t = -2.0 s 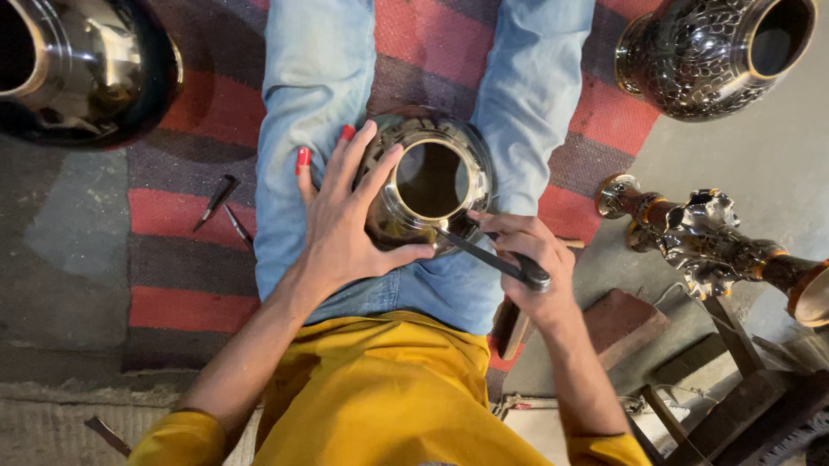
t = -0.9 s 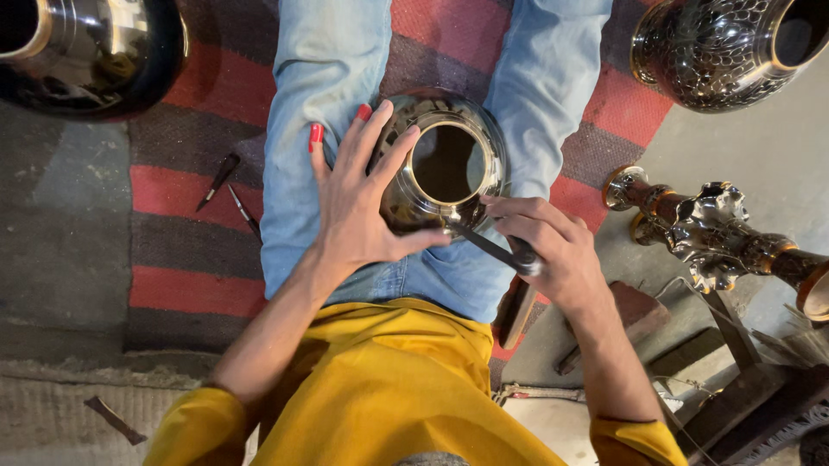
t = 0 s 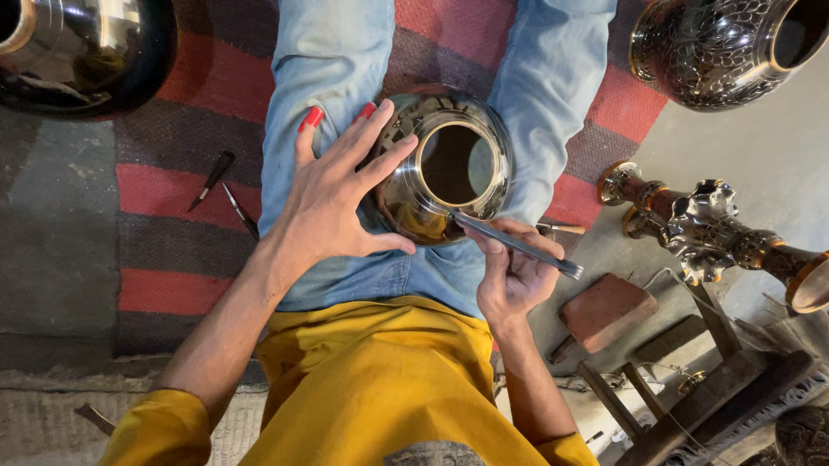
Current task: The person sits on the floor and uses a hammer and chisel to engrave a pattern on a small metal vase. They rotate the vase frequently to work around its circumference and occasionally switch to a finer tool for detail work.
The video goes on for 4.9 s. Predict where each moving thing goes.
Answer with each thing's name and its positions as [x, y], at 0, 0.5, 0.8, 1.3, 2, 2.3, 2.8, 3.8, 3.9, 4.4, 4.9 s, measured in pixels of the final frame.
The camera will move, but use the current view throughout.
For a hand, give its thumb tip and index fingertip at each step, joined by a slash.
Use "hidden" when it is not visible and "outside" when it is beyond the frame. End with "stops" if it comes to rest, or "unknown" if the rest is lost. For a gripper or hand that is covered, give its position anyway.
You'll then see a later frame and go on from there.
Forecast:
dark steel divider compass: [518, 243] [469, 235] [449, 230] [461, 214] [599, 133] [596, 16] [538, 223] [502, 247] [486, 249] [471, 239] [510, 234]
left hand: [416, 258]/[417, 139] [400, 207]/[413, 142] [411, 209]/[416, 143] [420, 199]/[419, 138] [389, 238]/[414, 96] [417, 271]/[391, 179] [426, 249]/[383, 150] [434, 229]/[392, 138] [435, 223]/[393, 135] [435, 212]/[397, 132] [447, 238]/[398, 134]
right hand: [495, 240]/[524, 235] [471, 233]/[476, 221] [468, 239]/[466, 219] [468, 228]/[477, 212] [579, 122]/[608, 109] outside [509, 219]/[524, 209] [498, 231]/[506, 228] [487, 233]/[494, 229] [489, 240]/[485, 217] [501, 231]/[513, 219]

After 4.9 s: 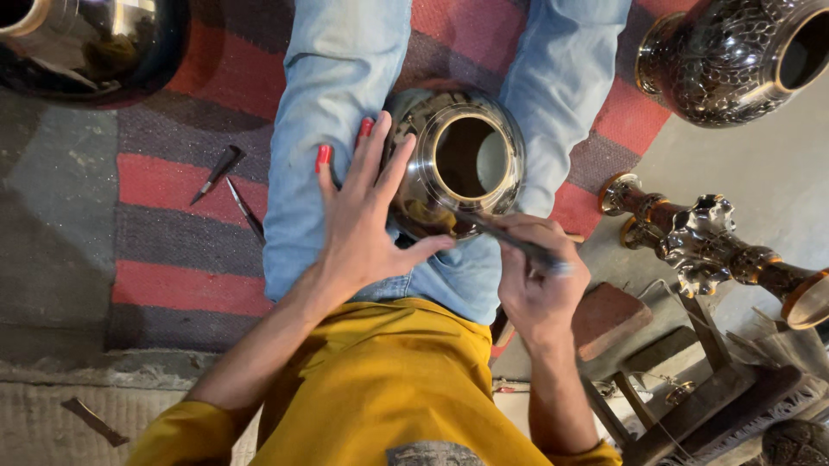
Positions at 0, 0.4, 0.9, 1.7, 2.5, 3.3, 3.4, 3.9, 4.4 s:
dark steel divider compass: [513, 241] [506, 232] [504, 230] [440, 165] [570, 203] [612, 151] [580, 192] [513, 206] [507, 201]
left hand: [450, 242]/[405, 136] [424, 252]/[397, 140] [427, 249]/[403, 142] [424, 166]/[405, 119] [375, 226]/[432, 92] [419, 244]/[392, 171] [420, 247]/[390, 188] [427, 245]/[386, 214] [429, 247]/[390, 216]
right hand: [503, 237]/[517, 226] [483, 232]/[513, 225] [490, 231]/[517, 221] [458, 203]/[469, 194] [550, 217]/[576, 210] [579, 131]/[607, 136] [538, 200]/[568, 193] [497, 225]/[529, 217] [498, 219]/[529, 212]

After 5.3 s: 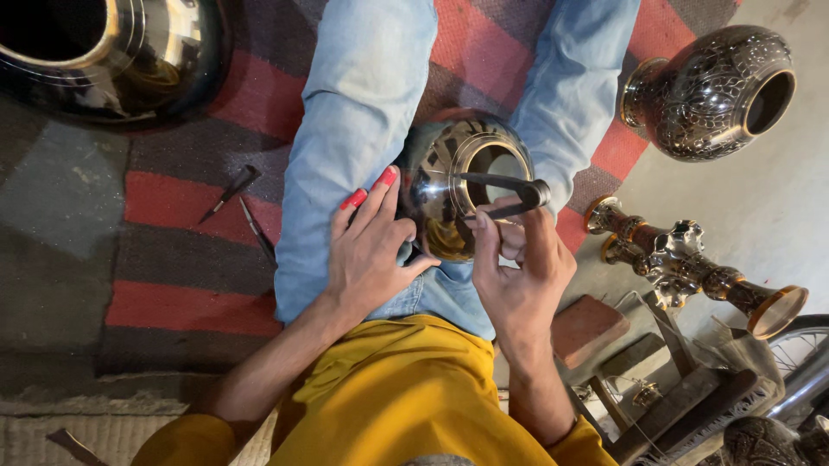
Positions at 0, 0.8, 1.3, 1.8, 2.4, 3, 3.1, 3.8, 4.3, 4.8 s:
small glossy black metal vase with brass rim: [466, 185] [461, 185] [453, 188] [452, 178] [473, 134] [451, 158] [447, 166] [441, 180] [440, 179] [445, 171]
dark steel divider compass: [508, 192] [526, 201] [566, 273] [532, 301] [532, 301] [532, 301] [532, 301] hidden hidden hidden
fine engraving chisel with wooden handle: [555, 253] [555, 253] [555, 253] [558, 252] [678, 194] outside outside outside outside outside
left hand: [434, 262]/[407, 237] [428, 262]/[422, 203] [385, 225]/[436, 179] [408, 243]/[429, 172] [458, 201]/[464, 83] [477, 256]/[379, 167] [473, 255]/[371, 173] [462, 268]/[393, 190] [461, 254]/[418, 188] [466, 249]/[382, 180]
right hand: [483, 216]/[499, 202] [494, 222]/[512, 203] [564, 275]/[570, 275] [541, 232]/[532, 251] [623, 208]/[647, 205] [541, 143]/[544, 143] [535, 153]/[544, 146] [520, 146]/[535, 138] [521, 137]/[529, 130] [522, 141]/[532, 137]

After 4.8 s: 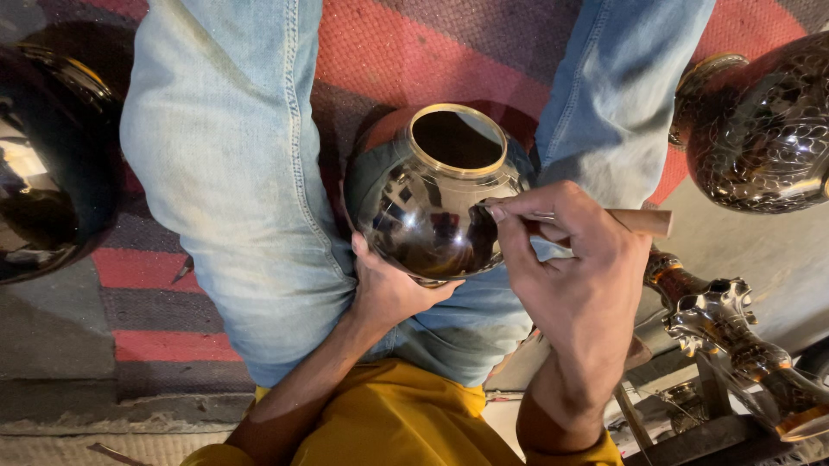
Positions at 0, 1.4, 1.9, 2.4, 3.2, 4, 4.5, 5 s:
small glossy black metal vase with brass rim: [438, 197] [440, 184] [440, 181] [438, 175] [440, 164] [446, 155] [450, 148] [456, 134]
fine engraving chisel with wooden handle: [583, 217] [578, 242] [571, 257] [567, 261] [570, 240] [574, 244] [573, 240] [584, 218]
left hand: [465, 276]/[360, 221] [465, 267]/[371, 197] [464, 262]/[356, 202] [456, 262]/[345, 197] [456, 266]/[339, 177] [463, 263]/[345, 158] [468, 258]/[344, 143] [477, 253]/[346, 125]
right hand: [503, 206]/[514, 205] [504, 231]/[510, 225] [500, 238]/[505, 235] [496, 238]/[502, 237] [498, 215]/[506, 216] [504, 224]/[512, 223] [508, 214]/[511, 215] [514, 184]/[520, 188]

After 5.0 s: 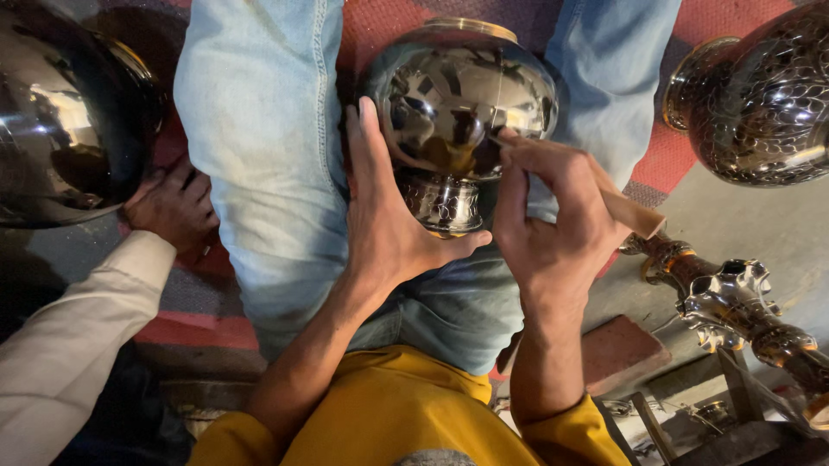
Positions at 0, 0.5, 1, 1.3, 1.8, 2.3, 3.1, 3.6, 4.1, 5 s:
small glossy black metal vase with brass rim: [460, 114] [462, 103] [464, 97] [465, 91] [467, 82] [469, 78] [470, 72] [470, 71] [470, 74] [443, 167]
fine engraving chisel with wooden handle: [586, 189] [588, 176] [592, 172] [589, 168] [587, 168] [585, 171] [581, 174] [570, 183] [556, 195] [580, 171]
left hand: [483, 237]/[355, 104] [491, 231]/[359, 87] [498, 227]/[362, 76] [502, 221]/[366, 68] [504, 216]/[373, 51] [499, 219]/[381, 49] [488, 199]/[385, 47] [492, 197]/[384, 50] [489, 199]/[384, 49] [470, 261]/[341, 163]
right hand: [515, 154]/[519, 154] [519, 141]/[524, 140] [520, 135]/[530, 137] [523, 124]/[532, 127] [521, 123]/[530, 129] [517, 135]/[527, 133] [520, 123]/[528, 135] [517, 131]/[525, 142] [507, 147]/[513, 153] [541, 153]/[559, 155]

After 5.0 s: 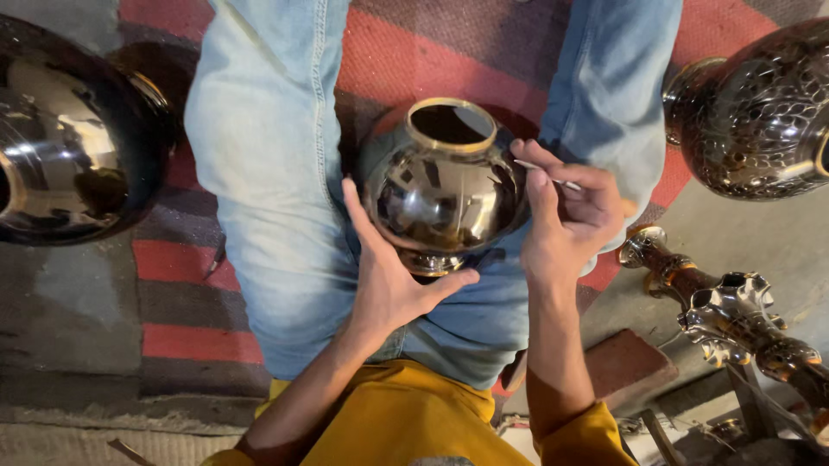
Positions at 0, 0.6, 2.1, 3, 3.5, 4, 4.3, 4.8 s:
small glossy black metal vase with brass rim: [443, 184] [442, 186] [455, 187] [446, 205] [448, 205] [450, 206] [450, 205] [456, 198]
dark steel divider compass: hidden hidden [548, 338] [592, 209] [583, 202] [577, 204] [521, 183] [622, 157]
fine engraving chisel with wooden handle: [576, 186] [559, 277] [574, 351] [625, 251] [615, 244] [607, 246] [583, 212] [671, 202]
left hand: [471, 275]/[344, 181] [466, 273]/[345, 182] [429, 264]/[433, 112] [445, 289]/[417, 153] [446, 296]/[419, 160] [448, 296]/[415, 161] [452, 293]/[415, 155] [450, 283]/[411, 138]
right hand: [538, 169]/[555, 171] [508, 251]/[520, 253] [550, 317]/[564, 329] [620, 226]/[638, 202] [603, 224]/[626, 205] [594, 215]/[618, 197] [565, 208]/[570, 175] [675, 167]/[660, 164]

